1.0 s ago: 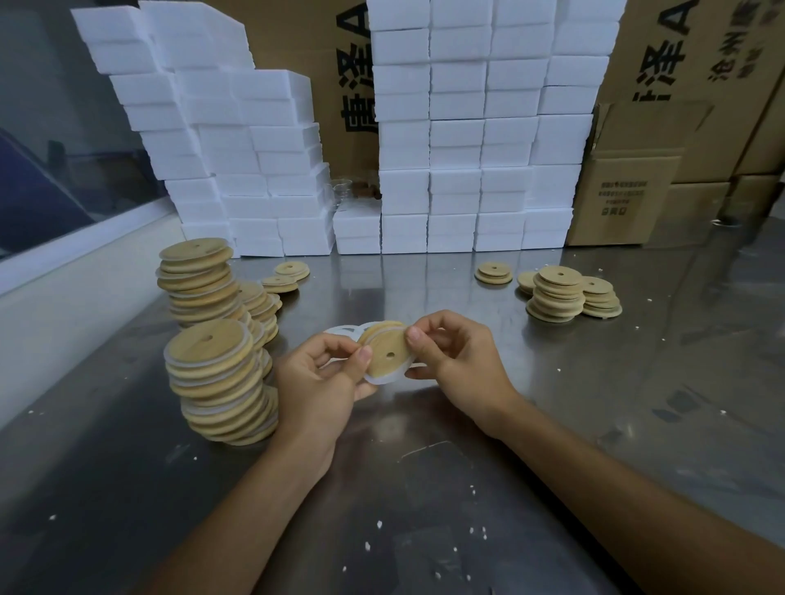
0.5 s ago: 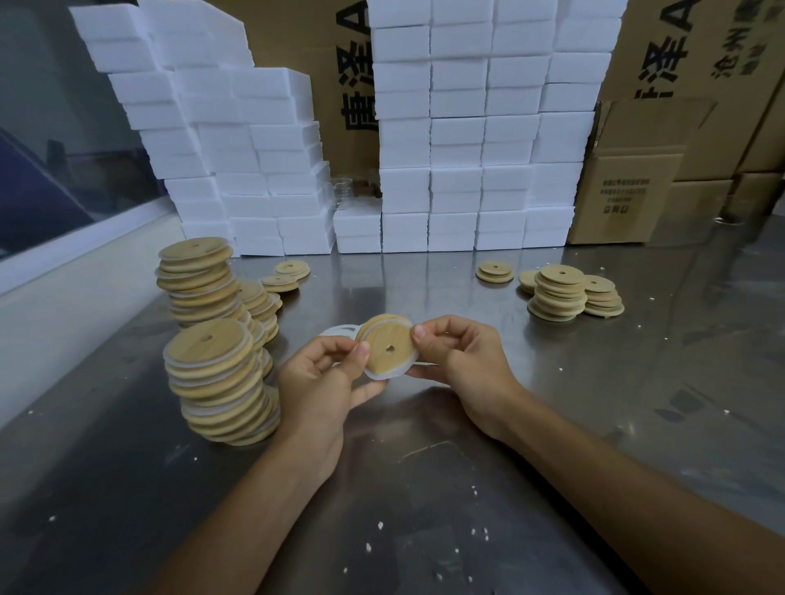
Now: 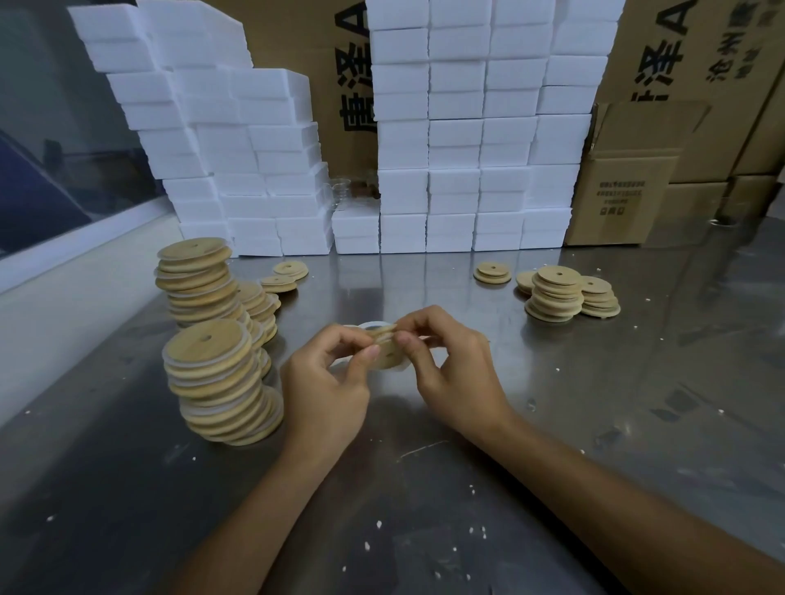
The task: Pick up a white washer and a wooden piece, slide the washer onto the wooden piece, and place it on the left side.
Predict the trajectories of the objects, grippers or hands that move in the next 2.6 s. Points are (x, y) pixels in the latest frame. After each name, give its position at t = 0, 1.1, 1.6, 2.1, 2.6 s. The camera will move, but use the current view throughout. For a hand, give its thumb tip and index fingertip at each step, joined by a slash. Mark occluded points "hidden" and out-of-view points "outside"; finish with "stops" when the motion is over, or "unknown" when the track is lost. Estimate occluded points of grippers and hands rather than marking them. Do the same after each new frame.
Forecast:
left hand: (371, 347)/(375, 344) (367, 346)/(362, 349) (375, 352)/(375, 346) (371, 349)/(368, 349) (362, 332)/(370, 347)
right hand: (403, 331)/(400, 336) (415, 328)/(416, 340) (407, 336)/(409, 344) (403, 332)/(407, 343) (418, 324)/(414, 341)

